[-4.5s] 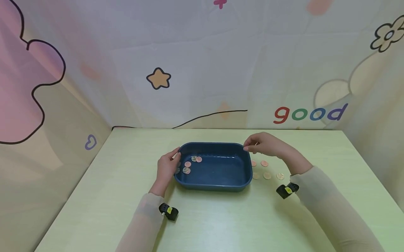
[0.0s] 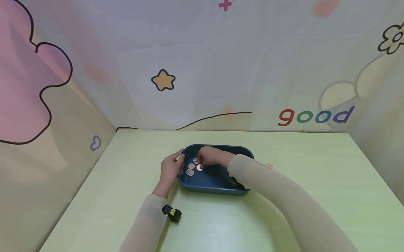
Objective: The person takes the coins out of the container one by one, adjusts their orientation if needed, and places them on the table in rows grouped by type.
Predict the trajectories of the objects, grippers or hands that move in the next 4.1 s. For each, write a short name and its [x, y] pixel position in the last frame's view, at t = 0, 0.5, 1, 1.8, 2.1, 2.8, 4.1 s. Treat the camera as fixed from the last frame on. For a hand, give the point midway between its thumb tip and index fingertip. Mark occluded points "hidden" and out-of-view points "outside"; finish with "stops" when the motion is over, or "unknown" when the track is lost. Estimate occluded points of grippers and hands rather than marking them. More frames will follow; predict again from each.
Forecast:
copper coin: [199, 167] [201, 169] [199, 163] [209, 153] [220, 155] [249, 157] [279, 165]
right hand: [202, 164] [205, 163] [204, 157] [213, 150] [223, 151] [249, 153] [280, 162]

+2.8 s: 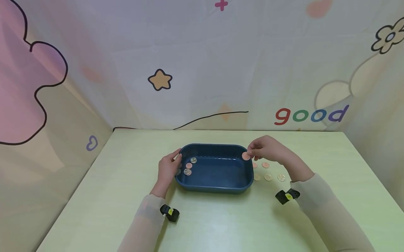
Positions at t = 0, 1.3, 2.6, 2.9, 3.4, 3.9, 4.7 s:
copper coin: [246, 156] [276, 163] stops
right hand: [246, 152] [276, 160] stops

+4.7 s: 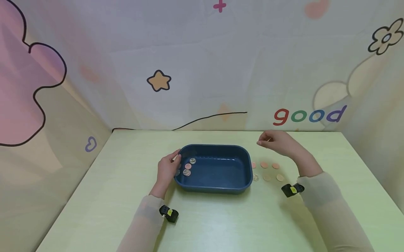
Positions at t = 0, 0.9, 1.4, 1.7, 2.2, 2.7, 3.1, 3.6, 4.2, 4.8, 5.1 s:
gold coin: [193, 161] [193, 161] [193, 161] [193, 161] [193, 161] [193, 161] [193, 163] [195, 165] [196, 165] [195, 160] [200, 157]
right hand: [257, 143] [217, 143] [205, 148] [200, 152] [197, 156] [196, 158] [196, 160] [198, 162] [200, 160] [200, 155] [205, 153]

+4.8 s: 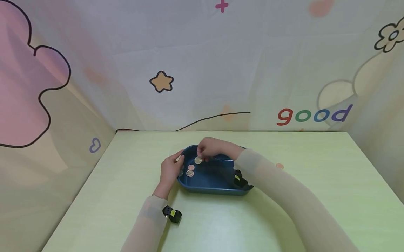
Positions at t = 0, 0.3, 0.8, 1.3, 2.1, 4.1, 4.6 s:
gold coin: [198, 160] [203, 158] [221, 159] [239, 163] [266, 171] hidden hidden
right hand: [203, 156] [208, 154] [225, 155] [241, 159] [266, 167] unknown

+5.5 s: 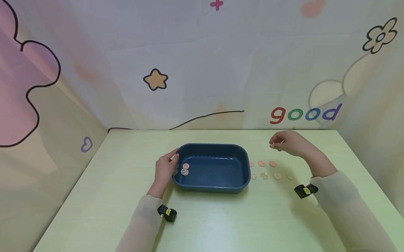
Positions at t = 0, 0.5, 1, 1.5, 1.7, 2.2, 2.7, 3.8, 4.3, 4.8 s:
copper coin: [186, 166] [186, 166] [186, 166] [186, 166] [186, 166] [186, 166] [186, 166] [186, 166] [188, 164] [195, 154]
right hand: [268, 145] [236, 141] [209, 147] [197, 154] [195, 155] [192, 157] [191, 159] [190, 163] [193, 158] [200, 151]

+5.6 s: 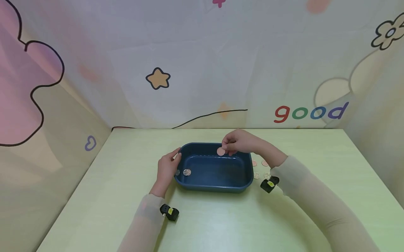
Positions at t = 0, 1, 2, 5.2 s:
copper coin: [221, 151] [258, 156] [282, 160] [289, 164]
right hand: [225, 147] [259, 153] [282, 158] [286, 155]

